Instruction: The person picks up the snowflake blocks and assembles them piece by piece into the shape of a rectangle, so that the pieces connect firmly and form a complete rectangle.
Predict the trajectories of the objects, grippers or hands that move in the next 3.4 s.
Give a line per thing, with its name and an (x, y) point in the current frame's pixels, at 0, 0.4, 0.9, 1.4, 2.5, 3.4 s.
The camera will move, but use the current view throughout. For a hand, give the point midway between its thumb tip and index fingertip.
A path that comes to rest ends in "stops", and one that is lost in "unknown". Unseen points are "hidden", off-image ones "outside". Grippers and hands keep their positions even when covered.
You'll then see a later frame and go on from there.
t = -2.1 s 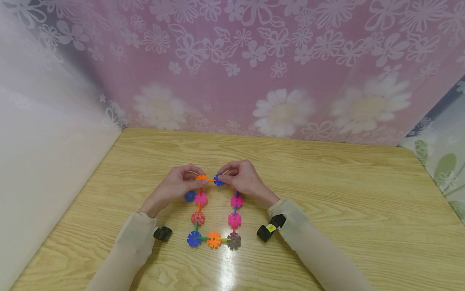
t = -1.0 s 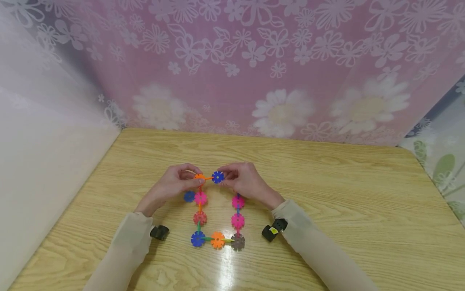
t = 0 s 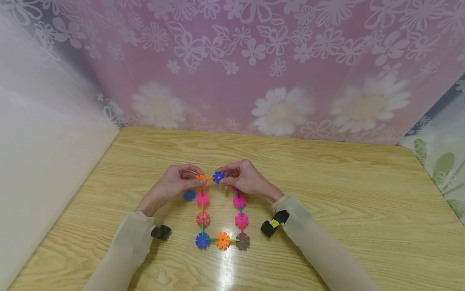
multicolored snowflake block frame: (203, 219) (203, 221) (202, 222) (190, 224) (175, 219) (178, 221)
orange snowflake block: (209, 178) (209, 181) (205, 182) (187, 184) (170, 181) (180, 181)
dark blue snowflake block: (219, 178) (219, 179) (215, 181) (197, 180) (180, 177) (190, 179)
light blue snowflake block: (190, 196) (190, 196) (190, 196) (190, 196) (189, 195) (199, 187)
left hand: (210, 178) (211, 179) (207, 182) (189, 184) (170, 182) (179, 182)
right hand: (223, 177) (223, 179) (219, 181) (208, 183) (195, 197) (205, 190)

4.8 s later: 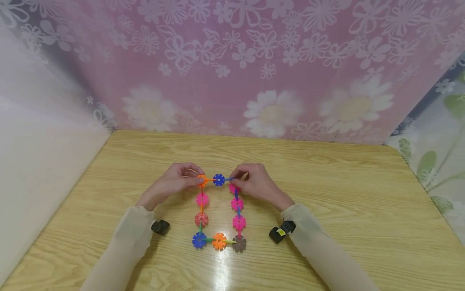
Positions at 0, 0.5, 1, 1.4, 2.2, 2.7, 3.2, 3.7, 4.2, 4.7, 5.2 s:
left hand: (209, 178) (207, 178) (208, 178) (206, 178) (207, 178) (207, 178) (207, 179) (206, 180) (208, 180) (226, 181) (231, 186)
right hand: (235, 181) (234, 180) (234, 181) (233, 180) (232, 181) (231, 181) (230, 180) (234, 178) (243, 186) (240, 184) (245, 181)

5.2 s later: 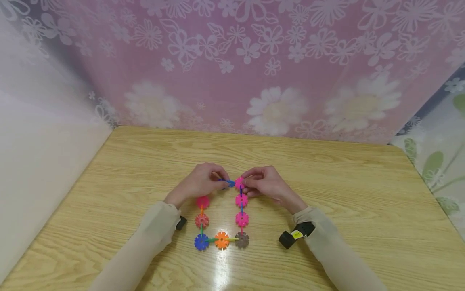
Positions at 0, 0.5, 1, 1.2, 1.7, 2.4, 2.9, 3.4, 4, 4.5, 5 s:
multicolored snowflake block frame: (202, 221) (203, 221) (203, 222) (204, 221) (206, 224) (216, 229) (216, 230) (215, 231) (222, 219) (226, 212) (235, 182)
orange snowflake block: hidden hidden hidden hidden hidden hidden hidden hidden (227, 181) (238, 176) (265, 166)
dark blue snowflake block: (219, 184) hidden hidden hidden (220, 181) (224, 188) (225, 191) (226, 191) (237, 180) (247, 176) (271, 171)
light blue snowflake block: (230, 184) (231, 183) (230, 180) (230, 179) (230, 178) (233, 182) (235, 184) (235, 183) (246, 178) (255, 177) (279, 176)
left hand: (234, 184) (236, 185) (236, 183) (236, 182) (234, 182) (237, 185) (239, 187) (238, 187) (224, 185) (232, 178) (229, 187)
right hand: (247, 179) (246, 179) (245, 178) (244, 177) (245, 175) (246, 177) (246, 179) (245, 179) (258, 174) (268, 173) (288, 177)

